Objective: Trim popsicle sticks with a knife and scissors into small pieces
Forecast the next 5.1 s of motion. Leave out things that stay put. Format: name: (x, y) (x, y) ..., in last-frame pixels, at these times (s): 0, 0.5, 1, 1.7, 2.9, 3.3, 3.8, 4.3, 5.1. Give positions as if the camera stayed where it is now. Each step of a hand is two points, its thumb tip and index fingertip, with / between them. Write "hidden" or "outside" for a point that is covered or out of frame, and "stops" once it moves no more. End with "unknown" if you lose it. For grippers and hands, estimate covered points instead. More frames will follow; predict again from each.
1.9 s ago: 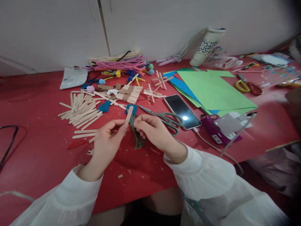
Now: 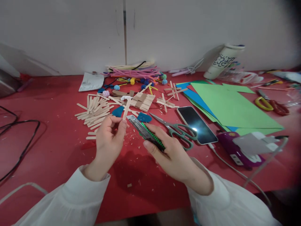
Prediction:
wooden popsicle stick: (125, 114) (126, 115) (127, 115) (126, 114) (142, 131) (145, 129) (143, 126) (126, 115) (128, 114)
green utility knife: (148, 134) (149, 135) (149, 136) hidden (152, 128) (156, 122) (169, 118) (155, 124) (151, 130)
left hand: (124, 121)/(122, 124) (125, 122)/(123, 124) (126, 122)/(125, 124) (125, 121)/(124, 124) (142, 136)/(140, 139) (146, 136)/(142, 138) (143, 131)/(140, 135) (128, 121)/(125, 123) (127, 122)/(124, 123)

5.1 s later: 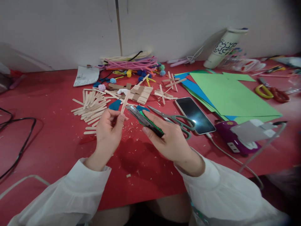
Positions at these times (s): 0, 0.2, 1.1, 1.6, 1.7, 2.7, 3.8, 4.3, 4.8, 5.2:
wooden popsicle stick: (123, 107) (124, 107) (127, 109) (123, 110) (123, 110) (121, 107) (141, 123) (138, 122) (140, 123) (139, 124)
green utility knife: (147, 122) (148, 123) (146, 130) (145, 129) (146, 129) (145, 123) (152, 116) (151, 117) stops
left hand: (123, 115)/(120, 116) (123, 116)/(121, 116) (122, 116)/(122, 117) (125, 116)/(125, 121) (125, 116)/(126, 121) (126, 115)/(124, 119) (140, 131)/(140, 134) (138, 129)/(138, 130) (139, 131)/(138, 133) (140, 130)/(140, 131)
right hand: (146, 129)/(139, 113) (146, 129)/(140, 113) (140, 128)/(134, 121) (142, 132)/(138, 117) (142, 132)/(138, 117) (141, 130)/(139, 118) (144, 124)/(146, 127) (143, 124)/(142, 124) (142, 125)/(143, 126) (142, 125)/(142, 126)

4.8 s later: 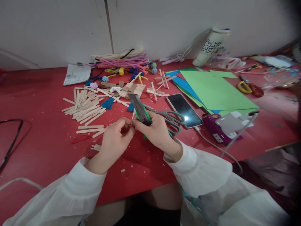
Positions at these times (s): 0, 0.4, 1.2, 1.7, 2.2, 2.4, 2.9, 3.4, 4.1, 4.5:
wooden popsicle stick: (132, 120) (132, 121) (131, 121) (131, 122) (130, 119) (131, 121) (132, 120) (115, 107) (116, 106) (120, 107)
green utility knife: (142, 113) (142, 114) (142, 117) (141, 119) (143, 114) (143, 117) (156, 105) (138, 119) stops
left hand: (132, 127)/(131, 130) (133, 126)/(133, 127) (130, 127)/(130, 130) (134, 126)/(132, 130) (130, 124)/(131, 126) (130, 126)/(132, 128) (131, 126)/(130, 129) (118, 113)/(118, 116) stops
right hand: (134, 122)/(136, 122) (134, 121)/(135, 123) (133, 121)/(137, 122) (135, 122)/(136, 124) (135, 119)/(137, 119) (134, 121)/(136, 121) (143, 110)/(146, 115) (135, 124)/(135, 119) (138, 123)/(136, 116) (136, 124)/(134, 119)

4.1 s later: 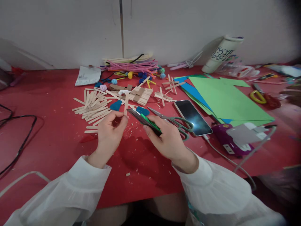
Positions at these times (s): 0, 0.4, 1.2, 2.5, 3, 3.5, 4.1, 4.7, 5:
wooden popsicle stick: (126, 109) (129, 109) (127, 110) (130, 116) (124, 120) (127, 120) (128, 122) (126, 117) (125, 116)
green utility knife: (149, 124) (147, 124) (147, 127) (156, 117) (150, 130) (151, 126) (153, 127) (151, 130) (152, 126)
left hand: (126, 117)/(125, 119) (126, 117)/(127, 119) (127, 116)/(126, 119) (123, 112)/(125, 124) (123, 117)/(114, 127) (123, 114)/(118, 124) (119, 112)/(118, 123) (121, 111)/(122, 122) (118, 110)/(118, 121)
right hand: (147, 127)/(144, 119) (144, 128)/(142, 123) (143, 130)/(140, 124) (144, 121)/(149, 119) (149, 133)/(145, 126) (150, 128)/(146, 122) (152, 129)/(148, 122) (149, 132)/(145, 125) (152, 128)/(148, 120)

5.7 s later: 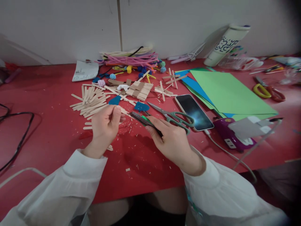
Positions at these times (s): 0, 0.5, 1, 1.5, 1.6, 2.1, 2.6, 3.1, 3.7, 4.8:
wooden popsicle stick: (124, 111) (124, 108) (124, 110) (126, 112) (127, 112) (131, 114) (126, 116) (129, 123) (132, 125) (134, 128)
green utility knife: (149, 124) (150, 126) (152, 121) (149, 124) (149, 124) (151, 126) (147, 126) (153, 133) (155, 142) (153, 143)
left hand: (119, 107)/(122, 118) (119, 106)/(125, 112) (119, 106)/(123, 114) (120, 108)/(124, 117) (122, 109)/(125, 118) (126, 111)/(128, 119) (122, 114)/(122, 120) (125, 123)/(123, 128) (128, 126)/(127, 129) (129, 127)/(128, 133)
right hand: (150, 127)/(146, 118) (147, 123)/(142, 124) (152, 123)/(149, 115) (149, 127)/(148, 119) (149, 127)/(147, 119) (150, 127)/(148, 121) (145, 128)/(145, 124) (153, 134)/(150, 125) (157, 144)/(150, 132) (158, 148)/(147, 134)

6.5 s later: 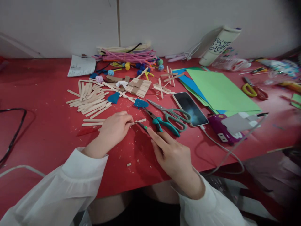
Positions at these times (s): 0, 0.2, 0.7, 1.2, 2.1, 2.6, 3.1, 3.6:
wooden popsicle stick: (135, 123) (135, 123) (135, 123) (133, 122) (136, 113) (134, 110) (140, 114) (138, 118)
green utility knife: (153, 137) (153, 137) (152, 138) (152, 138) (150, 135) (152, 131) (153, 117) (153, 119)
left hand: (130, 122)/(132, 125) (130, 122)/(132, 125) (130, 122)/(132, 125) (130, 122)/(130, 125) (134, 118)/(132, 119) (134, 115)/(132, 117) (145, 121)/(139, 124) (142, 120)/(138, 123)
right hand: (156, 140)/(149, 129) (155, 140)/(148, 128) (153, 141)/(148, 128) (150, 139)/(147, 127) (150, 139)/(147, 124) (152, 137)/(149, 122) (147, 123)/(150, 119) (150, 127)/(151, 122)

